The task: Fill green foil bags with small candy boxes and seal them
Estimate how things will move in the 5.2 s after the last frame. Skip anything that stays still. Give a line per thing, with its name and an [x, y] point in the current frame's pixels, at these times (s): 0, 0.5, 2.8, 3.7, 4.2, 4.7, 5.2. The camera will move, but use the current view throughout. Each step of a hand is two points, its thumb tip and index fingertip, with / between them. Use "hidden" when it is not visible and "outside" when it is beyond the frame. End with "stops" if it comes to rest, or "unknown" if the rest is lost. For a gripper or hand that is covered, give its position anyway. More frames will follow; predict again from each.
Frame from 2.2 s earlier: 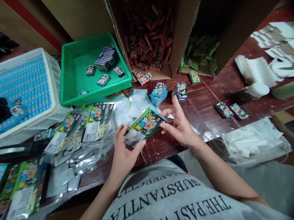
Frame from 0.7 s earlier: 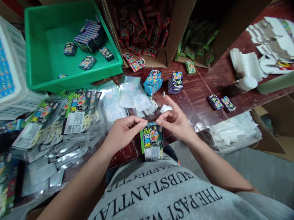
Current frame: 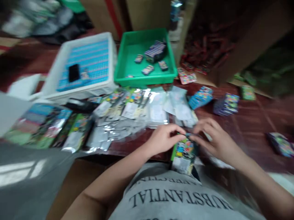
green printed foil bag: [184, 154] [89, 128] [68, 136] stops
green printed foil bag: hidden hidden [149, 131] [154, 144] [154, 134] [165, 137] [155, 129]
left hand: [183, 136]/[185, 135] [101, 134]/[81, 116] [147, 127]/[145, 132] [144, 136]/[143, 123] [148, 117]/[149, 118] [159, 118]/[160, 117] [152, 113]/[152, 115]
right hand: [191, 137]/[191, 132] [108, 117]/[109, 110] unknown

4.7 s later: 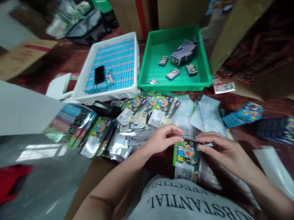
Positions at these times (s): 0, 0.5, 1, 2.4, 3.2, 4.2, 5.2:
green printed foil bag: [187, 161] [173, 148] [177, 136] [179, 137] [184, 158] [185, 161] [186, 161]
small blue candy box: hidden hidden hidden [213, 162] [230, 166] [208, 169] hidden
small purple candy box: hidden hidden hidden [229, 165] [246, 176] [217, 172] [209, 164]
left hand: [181, 139]/[180, 137] [170, 130]/[169, 131] [173, 80]/[171, 78] [213, 172]/[213, 151] [183, 168]/[199, 148] [179, 170]/[188, 150] [179, 168]/[188, 147]
right hand: [197, 145]/[193, 142] [221, 79]/[219, 68] unknown

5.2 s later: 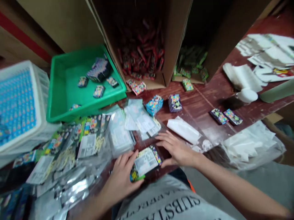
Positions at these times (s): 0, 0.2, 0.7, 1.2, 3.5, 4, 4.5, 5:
green printed foil bag: [144, 163] [142, 159] [145, 153] [145, 153] [131, 163] [125, 167] [133, 173] [130, 169]
small red candy box: [139, 88] [139, 88] [145, 108] [154, 141] hidden hidden hidden hidden
small green candy box: [187, 85] [187, 85] [186, 82] [176, 142] hidden hidden hidden hidden
left hand: [139, 174]/[140, 149] [136, 175]/[138, 149] [137, 88]/[148, 85] [155, 143]/[158, 118] [139, 181]/[123, 150] [139, 178]/[121, 149] [124, 169]/[113, 158] [122, 154]/[123, 148]
right hand: [161, 170]/[155, 146] [160, 170]/[155, 149] [189, 89]/[182, 74] [184, 151]/[178, 122] unknown

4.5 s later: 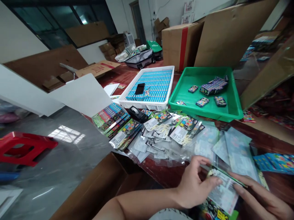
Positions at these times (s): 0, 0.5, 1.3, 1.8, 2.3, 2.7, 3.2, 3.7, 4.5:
green printed foil bag: [221, 196] [218, 187] [233, 193] [247, 198] [249, 200] [224, 180] [220, 150] [244, 183] [284, 219]
left hand: [223, 184]/[210, 162] [218, 168]/[217, 162] [232, 168]/[229, 169] [246, 172]/[237, 171] [248, 175]/[246, 178] [218, 155]/[221, 158] [215, 152]/[216, 151] [243, 167]/[244, 167] outside
right hand: [236, 188]/[230, 175] [239, 179]/[240, 177] [250, 183]/[246, 180] [274, 194]/[263, 191] outside/[287, 173] [222, 128]/[219, 122] unknown

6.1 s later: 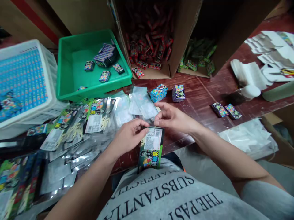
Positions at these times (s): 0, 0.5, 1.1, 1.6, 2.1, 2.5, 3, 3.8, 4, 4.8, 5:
green printed foil bag: [151, 149] [140, 157] [92, 146] [72, 165] outside outside hidden hidden hidden hidden hidden
left hand: [149, 130]/[149, 128] [145, 136]/[144, 134] [77, 157]/[67, 147] [62, 183]/[54, 174] outside [29, 214]/outside outside outside outside outside outside
right hand: [154, 124]/[152, 107] [147, 134]/[142, 114] [132, 122]/[135, 124] [107, 133]/[116, 132] [15, 164]/[31, 150] [73, 106]/[80, 99] outside outside outside unknown

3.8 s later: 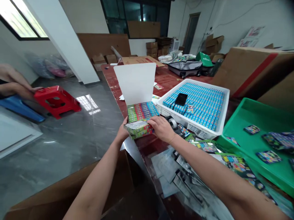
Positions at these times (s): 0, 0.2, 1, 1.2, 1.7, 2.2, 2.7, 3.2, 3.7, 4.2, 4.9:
stack of filled foil bags: [139, 128] [140, 127] [190, 129] [211, 129] [149, 117] [143, 128] [153, 129] [144, 117] stops
lidded candy display box: [142, 112] [142, 112] [146, 121] [145, 130] [153, 159] [153, 154] [155, 152] [152, 144] [156, 150] [147, 133] [148, 130]
left hand: [139, 122]/[132, 114] [136, 126]/[133, 118] [154, 108]/[144, 110] [155, 115]/[148, 118] [164, 137]/[161, 132] [141, 138]/[139, 128] [148, 135]/[148, 124] [129, 119]/[131, 110] [143, 176]/[148, 142] [137, 152]/[140, 134] [134, 113]/[131, 103]

